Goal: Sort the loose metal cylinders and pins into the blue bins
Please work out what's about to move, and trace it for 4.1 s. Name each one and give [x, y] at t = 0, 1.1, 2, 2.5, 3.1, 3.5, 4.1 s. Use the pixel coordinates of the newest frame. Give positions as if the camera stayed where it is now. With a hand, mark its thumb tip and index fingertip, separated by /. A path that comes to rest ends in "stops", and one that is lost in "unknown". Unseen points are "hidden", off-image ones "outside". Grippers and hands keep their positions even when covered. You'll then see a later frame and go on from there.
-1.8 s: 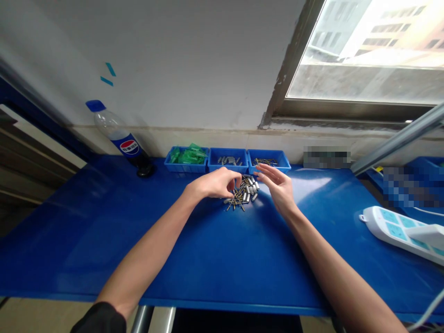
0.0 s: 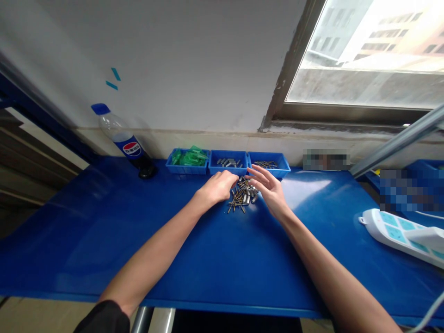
small metal pin: hidden hidden hidden [234, 176] [244, 179] hidden hidden
left hand: [225, 191]/[233, 190] [243, 191]/[241, 184] [228, 188]/[235, 184] [234, 180]/[233, 176] [243, 183]/[241, 177] [226, 192]/[231, 191] [231, 184]/[236, 183]
right hand: [252, 181]/[253, 166] [256, 179]/[253, 178] [242, 202]/[240, 200] [238, 203]/[237, 192] [245, 185]/[246, 185] [258, 176]/[261, 165] [250, 182]/[248, 176]

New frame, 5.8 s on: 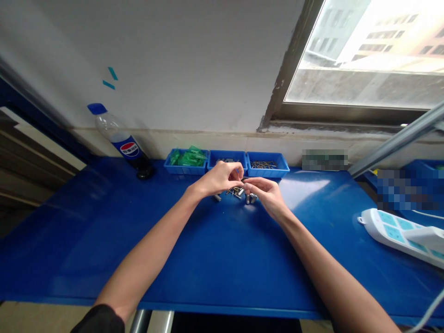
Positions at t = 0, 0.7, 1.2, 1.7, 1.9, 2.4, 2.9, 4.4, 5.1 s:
left hand: [243, 185]/[242, 182] [235, 196]/[234, 193] [228, 188]/[232, 191] [226, 186]/[231, 187] [226, 182]/[231, 182] [243, 180]/[242, 178] [234, 189]/[237, 188] [243, 183]/[243, 179] [229, 186]/[235, 185]
right hand: [246, 186]/[244, 183] [256, 178]/[257, 167] [255, 178]/[252, 174] [256, 178]/[252, 175] [256, 177]/[251, 177] [250, 182]/[248, 178] [253, 180]/[252, 177] [250, 182]/[250, 180] [257, 178]/[258, 170]

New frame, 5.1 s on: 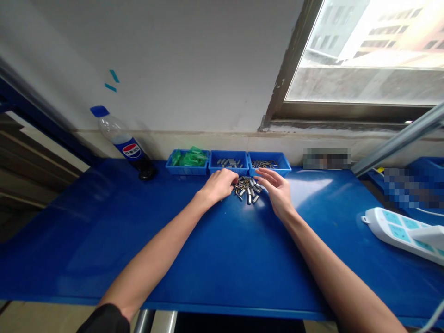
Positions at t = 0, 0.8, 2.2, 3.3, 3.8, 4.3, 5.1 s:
left hand: [231, 186]/[236, 185] [237, 187]/[239, 187] [240, 187]/[241, 185] [230, 189]/[238, 188] [232, 190]/[237, 191] [230, 181]/[235, 180] [233, 186]/[238, 184]
right hand: [258, 178]/[260, 170] [258, 178]/[256, 175] [250, 184]/[248, 184] [257, 179]/[256, 172] [257, 178]/[256, 173] [258, 178]/[255, 173] [251, 183]/[251, 180]

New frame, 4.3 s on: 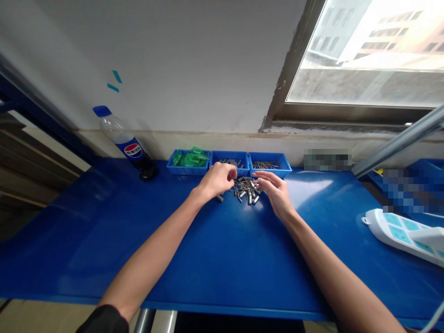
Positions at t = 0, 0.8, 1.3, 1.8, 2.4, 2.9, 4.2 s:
left hand: [231, 181]/[236, 180] [234, 187]/[239, 184] [229, 189]/[236, 191] [243, 181]/[248, 182] [234, 191]/[239, 192] [234, 194]/[237, 197] [223, 190]/[231, 186]
right hand: [259, 179]/[256, 174] [253, 183]/[253, 181] [261, 178]/[262, 167] [257, 180]/[254, 174] [255, 181]/[256, 177] [260, 180]/[262, 167] [262, 178]/[265, 165]

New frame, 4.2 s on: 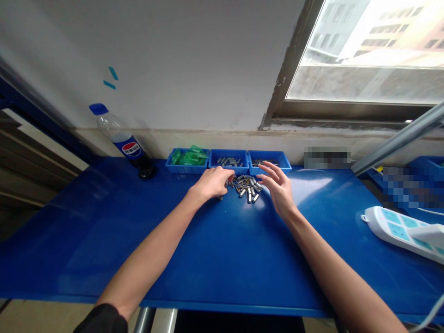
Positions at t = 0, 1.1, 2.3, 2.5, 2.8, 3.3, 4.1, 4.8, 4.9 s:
left hand: [222, 189]/[230, 184] [232, 184]/[237, 183] [242, 182]/[244, 181] [234, 180]/[238, 179] [227, 182]/[233, 183] [230, 183]/[231, 184] [235, 185]/[236, 179] [236, 178]/[243, 178] [238, 176]/[246, 175]
right hand: [262, 176]/[264, 163] [251, 183]/[250, 179] [250, 184]/[248, 181] [252, 182]/[250, 179] [260, 176]/[263, 163] [257, 178]/[257, 168] [255, 180]/[256, 175] [261, 175]/[262, 165] [260, 176]/[260, 167]

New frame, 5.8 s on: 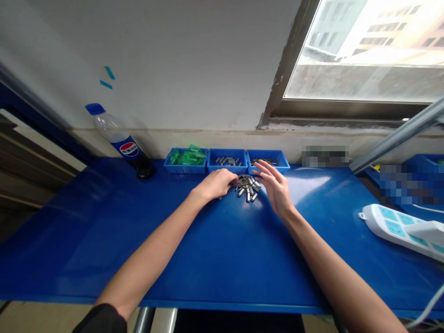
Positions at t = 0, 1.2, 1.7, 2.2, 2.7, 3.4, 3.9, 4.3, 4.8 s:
left hand: [230, 185]/[237, 186] [243, 184]/[244, 176] [237, 184]/[240, 179] [233, 180]/[240, 180] [241, 181]/[245, 176] [234, 184]/[238, 185] [233, 184]/[238, 183] [233, 182]/[238, 185] [241, 179]/[243, 179]
right hand: [261, 174]/[259, 163] [249, 182]/[246, 180] [261, 173]/[256, 172] [261, 173]/[256, 171] [251, 180]/[247, 178] [264, 174]/[263, 161] [262, 174]/[258, 168] [261, 175]/[256, 170] [249, 181]/[248, 177]

